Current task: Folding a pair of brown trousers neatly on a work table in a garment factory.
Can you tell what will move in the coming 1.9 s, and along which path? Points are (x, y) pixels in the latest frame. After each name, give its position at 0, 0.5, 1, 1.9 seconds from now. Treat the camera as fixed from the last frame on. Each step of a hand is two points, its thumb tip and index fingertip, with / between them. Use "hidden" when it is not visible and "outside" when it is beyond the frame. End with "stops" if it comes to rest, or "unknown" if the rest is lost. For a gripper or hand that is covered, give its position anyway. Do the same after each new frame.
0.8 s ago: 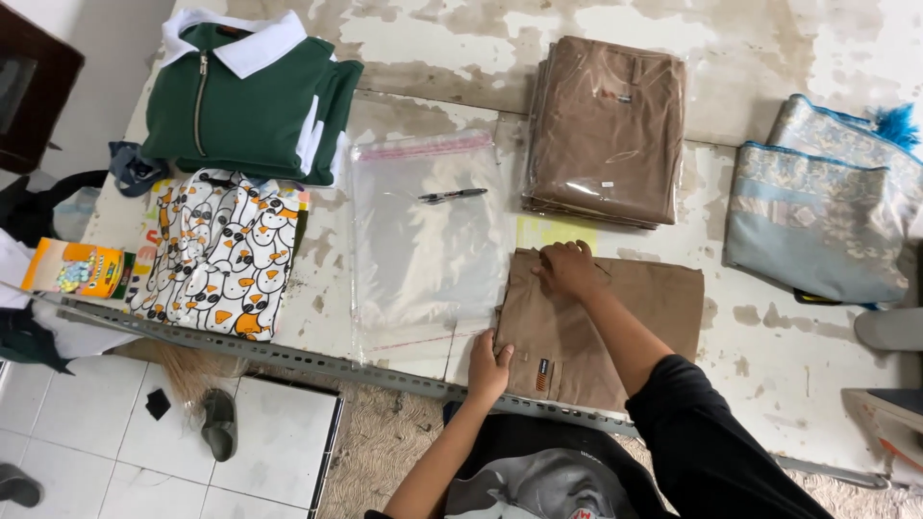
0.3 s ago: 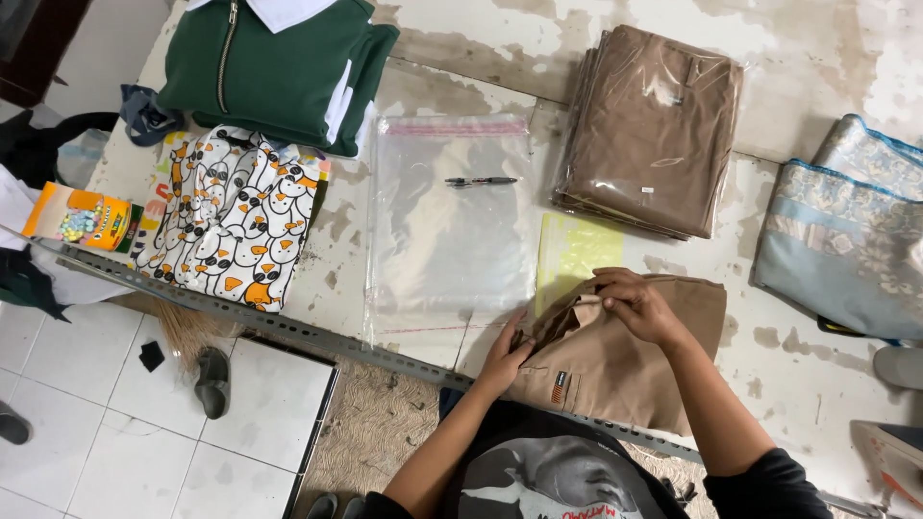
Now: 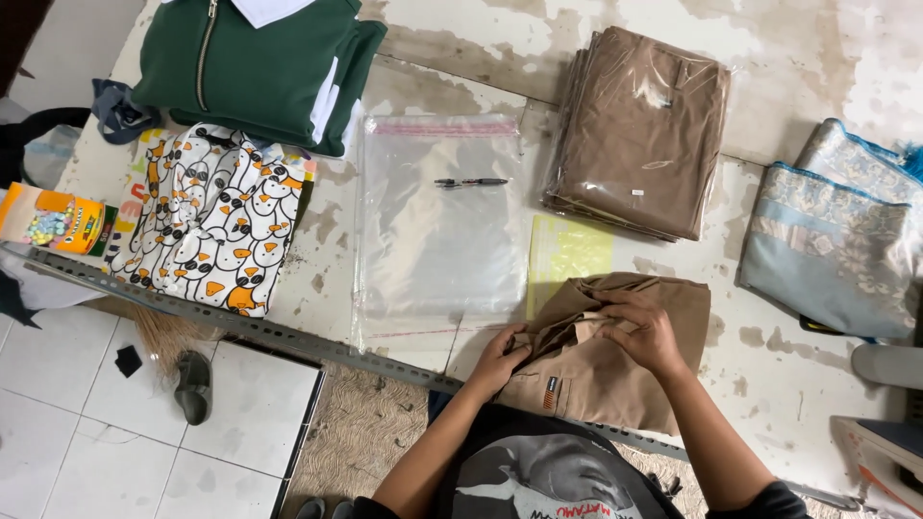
folded brown trousers: (606, 353) (607, 343) (608, 341) (624, 346)
left hand: (532, 347)/(525, 323) (524, 321)/(514, 322) (508, 321)/(504, 310) (534, 360)/(537, 329)
right hand: (591, 331)/(597, 312) (608, 283)/(626, 260) (648, 369)/(684, 350) (545, 369)/(548, 373)

